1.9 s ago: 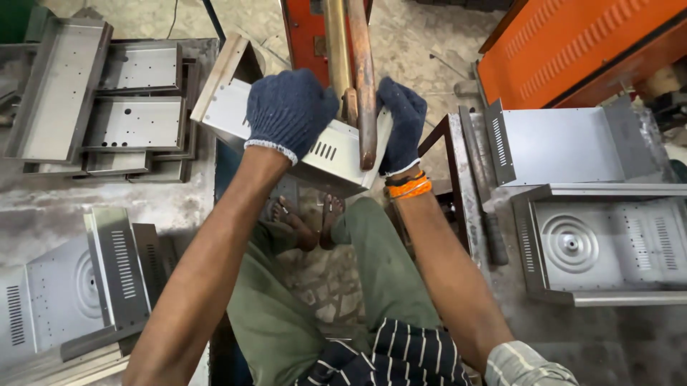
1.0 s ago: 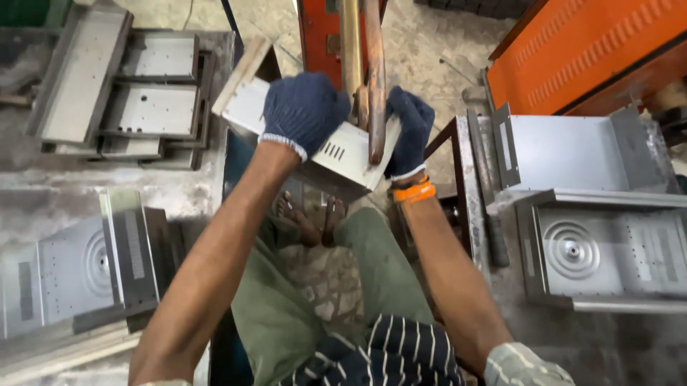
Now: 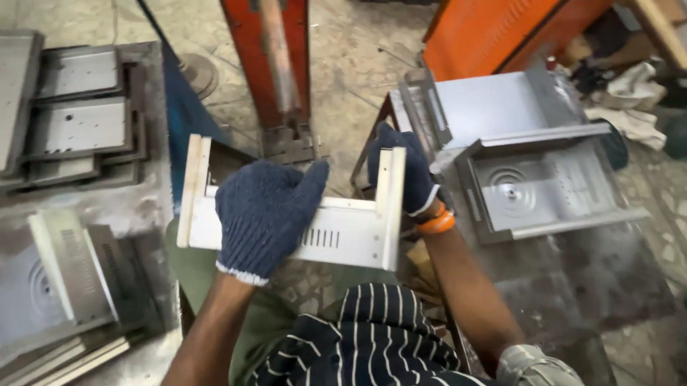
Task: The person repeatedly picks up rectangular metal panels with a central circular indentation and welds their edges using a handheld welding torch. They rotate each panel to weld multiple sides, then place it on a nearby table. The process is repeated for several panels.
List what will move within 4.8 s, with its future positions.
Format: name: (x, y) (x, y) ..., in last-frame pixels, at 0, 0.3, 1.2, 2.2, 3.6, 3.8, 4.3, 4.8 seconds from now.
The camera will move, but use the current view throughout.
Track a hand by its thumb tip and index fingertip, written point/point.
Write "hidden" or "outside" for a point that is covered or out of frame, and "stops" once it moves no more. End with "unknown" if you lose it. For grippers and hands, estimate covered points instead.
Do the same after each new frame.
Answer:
vented metal chassis with side walls: (295, 220) (464, 240) (605, 198) (551, 174) stops
metal panel with circular indentation: (38, 287) (38, 287) (38, 287) (30, 322) (466, 107) (392, 118) (306, 124) (328, 113)
left hand: (324, 167)/(301, 204) (504, 225)/(485, 223) (430, 189)/(423, 184) (114, 275)/(69, 289) (422, 209)/(419, 175) (374, 201)/(375, 185) (283, 204)/(284, 193) (99, 164)/(22, 130)
right hand: (380, 143)/(371, 159) (601, 166)/(580, 170) (514, 143)/(517, 151) (247, 266)/(245, 261) (432, 201)/(405, 189) (390, 199)/(386, 183) (319, 206)/(321, 190) (315, 216)/(326, 191)

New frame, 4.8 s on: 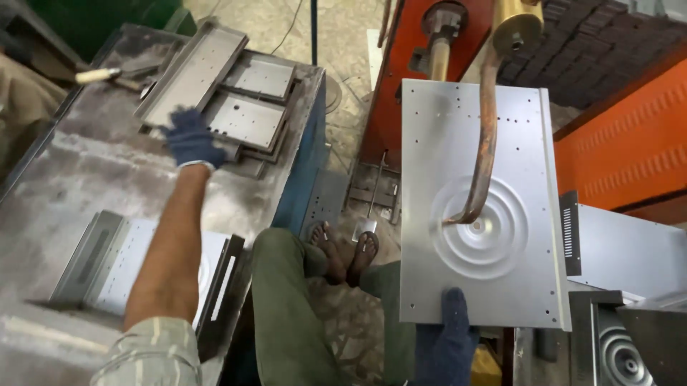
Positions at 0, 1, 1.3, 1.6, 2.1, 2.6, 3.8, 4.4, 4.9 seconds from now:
metal panel with circular indentation: (480, 206) (514, 212) (518, 212) (496, 203) (467, 195) (463, 197) (466, 191) (459, 193) (500, 147)
long narrow metal side panel: (193, 77) (286, 89) (307, 126) (299, 187) (348, 206) (372, 205) (388, 181) (397, 185) (424, 140)
left hand: (229, 152)/(190, 106) (285, 184)/(267, 156) (299, 225)/(294, 171) (293, 221)/(306, 207) (355, 237)/(363, 241) (343, 207)/(370, 229) (410, 244)/(373, 190) (397, 239)/(384, 191) (422, 179)/(407, 142)
right hand: (410, 291)/(431, 271) (472, 280)/(463, 252) (473, 281)/(460, 259) (458, 275)/(464, 258) (446, 298)/(450, 275) (452, 290)/(449, 271) (486, 288)/(472, 262) (503, 282)/(491, 266) (521, 268)/(508, 251)

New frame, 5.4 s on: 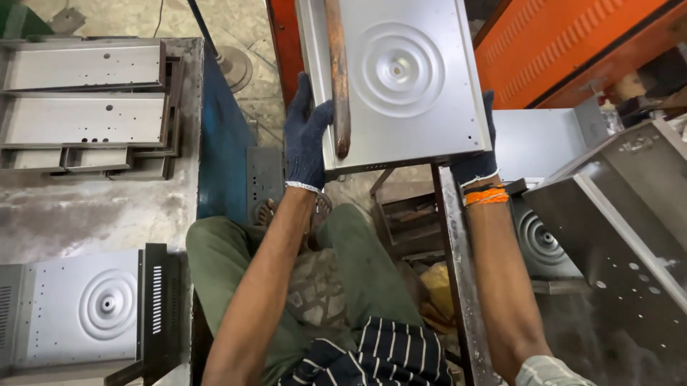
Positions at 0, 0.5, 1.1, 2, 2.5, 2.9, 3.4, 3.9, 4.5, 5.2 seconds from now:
metal panel with circular indentation: (392, 59) (390, 68) (335, 126) (323, 113) (321, 109) (323, 103) (398, 99) (409, 96) (412, 97) (406, 94)
long narrow metal side panel: (313, 75) (312, 84) (277, 178) (311, 192) (311, 189) (309, 185) (398, 181) (407, 176) (408, 177) (404, 173)
left hand: (328, 105)/(306, 75) (329, 123)/(306, 93) (355, 205)/(300, 190) (195, 151)/(203, 151) (192, 157)/(196, 154) (198, 147)/(197, 139) (293, 146)/(285, 108) (308, 148)/(301, 109) (308, 142)/(295, 111) (295, 140)/(292, 115)
right hand: (467, 196)/(452, 183) (449, 154)/(432, 139) (458, 157)/(434, 137) (426, 147)/(413, 126) (428, 144)/(409, 125) (430, 142)/(412, 123) (503, 144)/(497, 127) (517, 124)/(506, 115) (511, 121)/(493, 109) (510, 122)/(497, 112)

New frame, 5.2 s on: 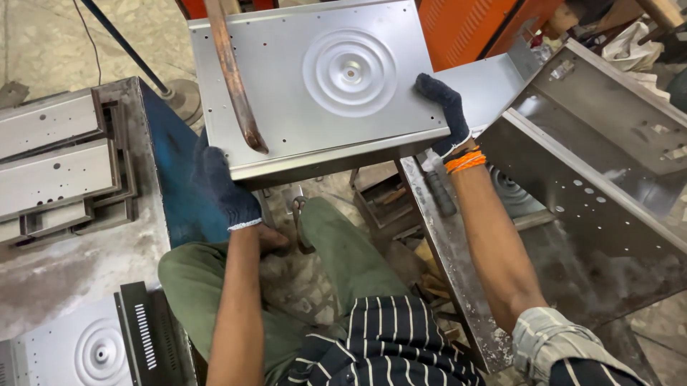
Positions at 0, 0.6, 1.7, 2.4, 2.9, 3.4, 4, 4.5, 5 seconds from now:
metal panel with circular indentation: (320, 80) (344, 73) (343, 74) (341, 80) (349, 74) (342, 65) (343, 61) (340, 77) (307, 82)
long narrow metal side panel: (340, 158) (357, 157) (367, 157) (368, 159) (378, 149) (377, 137) (375, 135) (370, 152) (333, 162)
left hand: (217, 151)/(210, 128) (236, 133)/(236, 116) (243, 145)/(227, 124) (245, 152)/(231, 132) (310, 173)/(233, 123) (310, 168)/(230, 126) (314, 162)/(235, 120) (296, 176)/(235, 131) (264, 190)/(198, 146)
right hand: (433, 84)/(420, 77) (457, 94)/(451, 82) (448, 102)/(457, 81) (448, 104)/(455, 82) (456, 89)/(464, 64) (463, 59)/(456, 46) (465, 54)/(452, 42) (455, 73)/(448, 61) (422, 90)/(416, 74)

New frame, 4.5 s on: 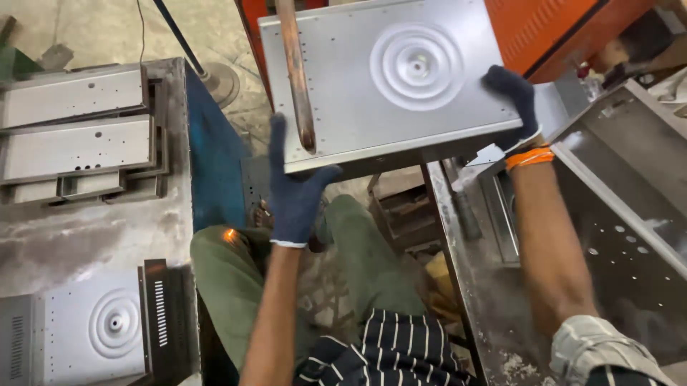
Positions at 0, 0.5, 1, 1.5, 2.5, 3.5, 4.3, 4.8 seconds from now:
metal panel with circular indentation: (386, 75) (354, 76) (327, 76) (324, 75) (335, 77) (347, 77) (331, 78) (315, 81)
long narrow metal side panel: (406, 153) (368, 158) (337, 163) (340, 162) (341, 162) (357, 161) (340, 164) (331, 165)
left hand: (336, 169)/(281, 117) (303, 179)/(247, 128) (280, 176)/(208, 116) (226, 138)/(213, 117) (232, 130)/(215, 95) (247, 133)/(222, 98) (230, 133)/(207, 100) (212, 141)/(189, 110)
right hand: (499, 83)/(493, 71) (464, 97)/(460, 80) (435, 115)/(443, 90) (444, 109)/(437, 87) (458, 105)/(449, 80) (461, 101)/(444, 78) (448, 117)/(449, 79) (426, 156)/(430, 104)

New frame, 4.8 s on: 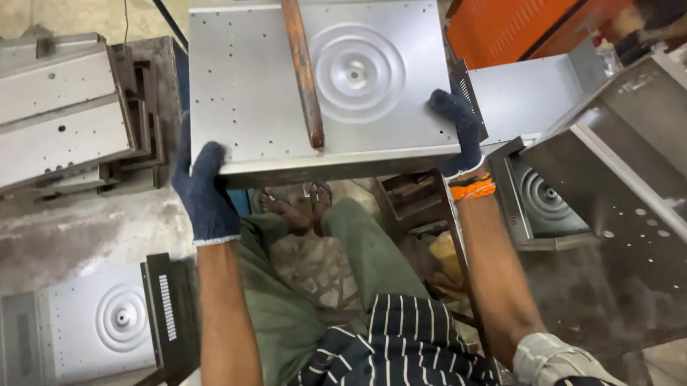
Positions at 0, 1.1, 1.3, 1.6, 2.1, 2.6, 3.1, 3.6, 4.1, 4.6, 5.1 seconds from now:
metal panel with circular indentation: (320, 80) (257, 88) (242, 91) (236, 91) (282, 98) (371, 124) (342, 118) (348, 129) (365, 128) (374, 136) (374, 131)
long narrow metal side panel: (338, 167) (282, 173) (262, 176) (256, 177) (301, 184) (367, 190) (352, 146) (344, 167) (367, 166) stops
left hand: (214, 146)/(188, 113) (156, 167)/(132, 131) (141, 167)/(113, 132) (129, 166)/(102, 128) (182, 180)/(160, 150) (276, 163)/(286, 153) (264, 116)/(257, 111) (264, 86)/(268, 97) (281, 86)/(290, 98) (287, 90)/(297, 102) (289, 87)/(300, 104)
right hand: (436, 156)/(439, 102) (369, 108)/(362, 64) (356, 107)/(353, 65) (355, 110)/(346, 64) (400, 116)/(390, 66) (432, 178)/(432, 160) (414, 114)/(410, 105) (337, 107)/(346, 106) (328, 97)/(363, 113) stops

